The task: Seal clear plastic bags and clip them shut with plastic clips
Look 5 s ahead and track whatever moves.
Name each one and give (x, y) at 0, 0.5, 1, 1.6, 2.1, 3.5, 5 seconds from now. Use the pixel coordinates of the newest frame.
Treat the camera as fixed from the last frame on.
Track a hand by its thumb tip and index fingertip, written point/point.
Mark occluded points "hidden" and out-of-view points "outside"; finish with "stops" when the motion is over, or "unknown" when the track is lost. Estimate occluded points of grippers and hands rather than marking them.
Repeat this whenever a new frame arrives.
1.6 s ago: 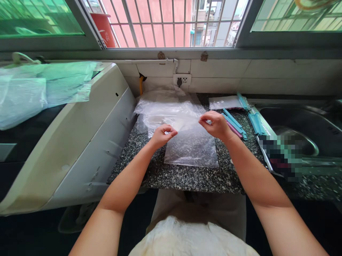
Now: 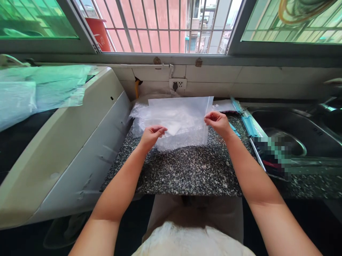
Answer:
clear plastic zip bag: (180, 122) (179, 124) (178, 120) (181, 117) (186, 128) (177, 128) (182, 151)
left hand: (167, 129)/(167, 131) (164, 128)/(165, 127) (160, 125)/(158, 127) (159, 123)/(161, 123) (164, 125)/(165, 127) (147, 108)/(148, 105) (195, 127)/(199, 127)
right hand: (203, 120)/(206, 119) (202, 122)/(204, 121) (203, 117)/(204, 119) (205, 117)/(208, 118) (210, 124)/(211, 127) (205, 137)/(210, 141) (207, 134)/(209, 141)

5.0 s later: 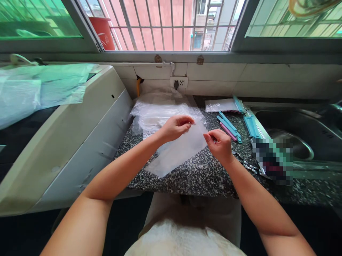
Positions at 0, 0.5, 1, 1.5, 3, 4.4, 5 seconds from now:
clear plastic zip bag: (178, 150) (178, 150) (179, 152) (180, 159) (179, 160) (181, 156) (180, 156)
left hand: (192, 126)/(195, 126) (198, 128)/(189, 132) (197, 132)/(187, 135) (200, 133)/(192, 136) (199, 132)/(191, 134) (195, 128)/(187, 131) (193, 128)/(185, 130)
right hand: (204, 134)/(206, 141) (205, 134)/(206, 141) (205, 134)/(206, 129) (201, 136)/(203, 140) (199, 137)/(201, 140) (201, 133)/(203, 138) (200, 134)/(204, 139)

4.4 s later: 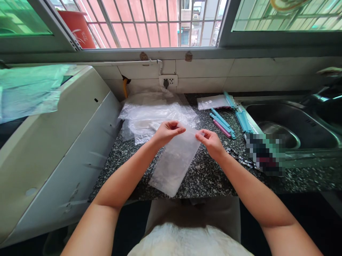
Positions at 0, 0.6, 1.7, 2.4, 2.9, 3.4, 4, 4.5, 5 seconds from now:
clear plastic zip bag: (176, 159) (175, 160) (172, 161) (175, 168) (179, 157) (180, 158) (186, 146) (190, 138) (193, 133)
left hand: (188, 129)/(180, 132) (187, 129)/(178, 132) (182, 130)/(175, 132) (192, 139)/(184, 141) (190, 136)/(184, 140) (191, 138)/(187, 144) (184, 136)/(182, 143) (179, 136)/(177, 140) (173, 132)/(170, 136)
right hand: (195, 134)/(197, 138) (194, 135)/(199, 139) (194, 137)/(199, 141) (191, 141)/(195, 143) (196, 136)/(201, 139) (197, 134)/(202, 138) (204, 127)/(208, 131) (209, 123)/(212, 127) (214, 120)/(215, 124)

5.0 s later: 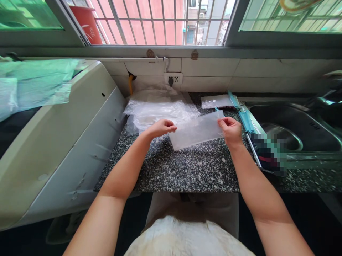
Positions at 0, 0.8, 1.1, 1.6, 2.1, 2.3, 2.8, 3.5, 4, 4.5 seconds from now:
clear plastic zip bag: (196, 130) (196, 126) (193, 126) (185, 131) (186, 134) (190, 133) (190, 141) (193, 160) (192, 154) (191, 145)
left hand: (176, 128)/(174, 132) (173, 124)/(170, 127) (170, 121)/(168, 123) (190, 130)/(189, 120) (205, 122)/(198, 128) (203, 111)/(195, 119) (199, 109)/(193, 119) (195, 130)/(191, 133) (198, 126)/(194, 129) (193, 119)/(189, 122)
right hand: (217, 119)/(219, 122) (217, 118)/(218, 121) (214, 121)/(215, 124) (203, 128)/(206, 134) (202, 129)/(206, 132) (209, 126)/(209, 129) (212, 124)/(211, 130) (202, 130)/(204, 136) (199, 130)/(203, 137) (197, 133)/(200, 138)

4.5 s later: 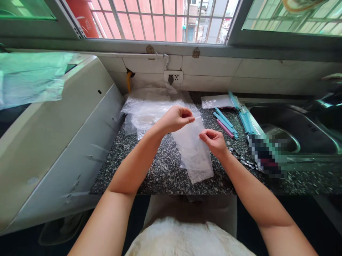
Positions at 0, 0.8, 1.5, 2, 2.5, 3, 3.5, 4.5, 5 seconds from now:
clear plastic zip bag: (192, 147) (187, 138) (180, 129) (176, 124) (172, 120) (178, 126) (185, 135) (194, 156) (195, 159)
left hand: (195, 120)/(191, 123) (184, 111)/(183, 115) (174, 103)/(173, 107) (166, 99)/(165, 102) (161, 96)/(162, 99) (170, 101)/(171, 105) (179, 107)/(180, 112) (195, 124)/(192, 128) (197, 127)/(194, 131)
right hand: (199, 134)/(201, 140) (197, 135)/(197, 141) (194, 137)/(196, 143) (194, 137)/(194, 143) (195, 137)/(195, 144) (195, 139)/(198, 144) (197, 138)/(199, 144) (198, 137)/(201, 143) (200, 134)/(201, 141)

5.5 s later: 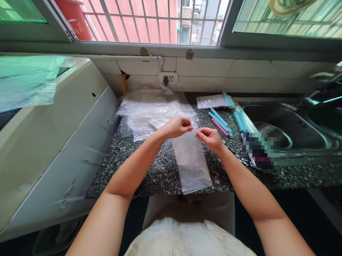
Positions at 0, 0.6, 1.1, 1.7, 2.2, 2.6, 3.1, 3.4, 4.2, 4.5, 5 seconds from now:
clear plastic zip bag: (191, 160) (191, 162) (191, 163) (189, 160) (187, 158) (182, 158) (180, 148) (179, 148) (178, 147) (174, 153) (174, 156)
left hand: (192, 129)/(189, 132) (193, 131)/(190, 134) (193, 132)/(191, 135) (189, 132)/(187, 134) (187, 129)/(183, 130) (185, 129)/(182, 130) (183, 121)/(181, 123) (186, 123)/(180, 124) (184, 128)/(182, 130) (181, 134)/(177, 138) (177, 134)/(174, 140)
right hand: (195, 133)/(196, 138) (195, 131)/(198, 135) (197, 131)/(199, 135) (199, 130)/(200, 132) (200, 129)/(202, 132) (197, 132)/(200, 135) (200, 128)/(202, 131) (199, 129)/(201, 132) (199, 128)/(200, 132) (195, 132)/(196, 135) (198, 128)/(198, 131)

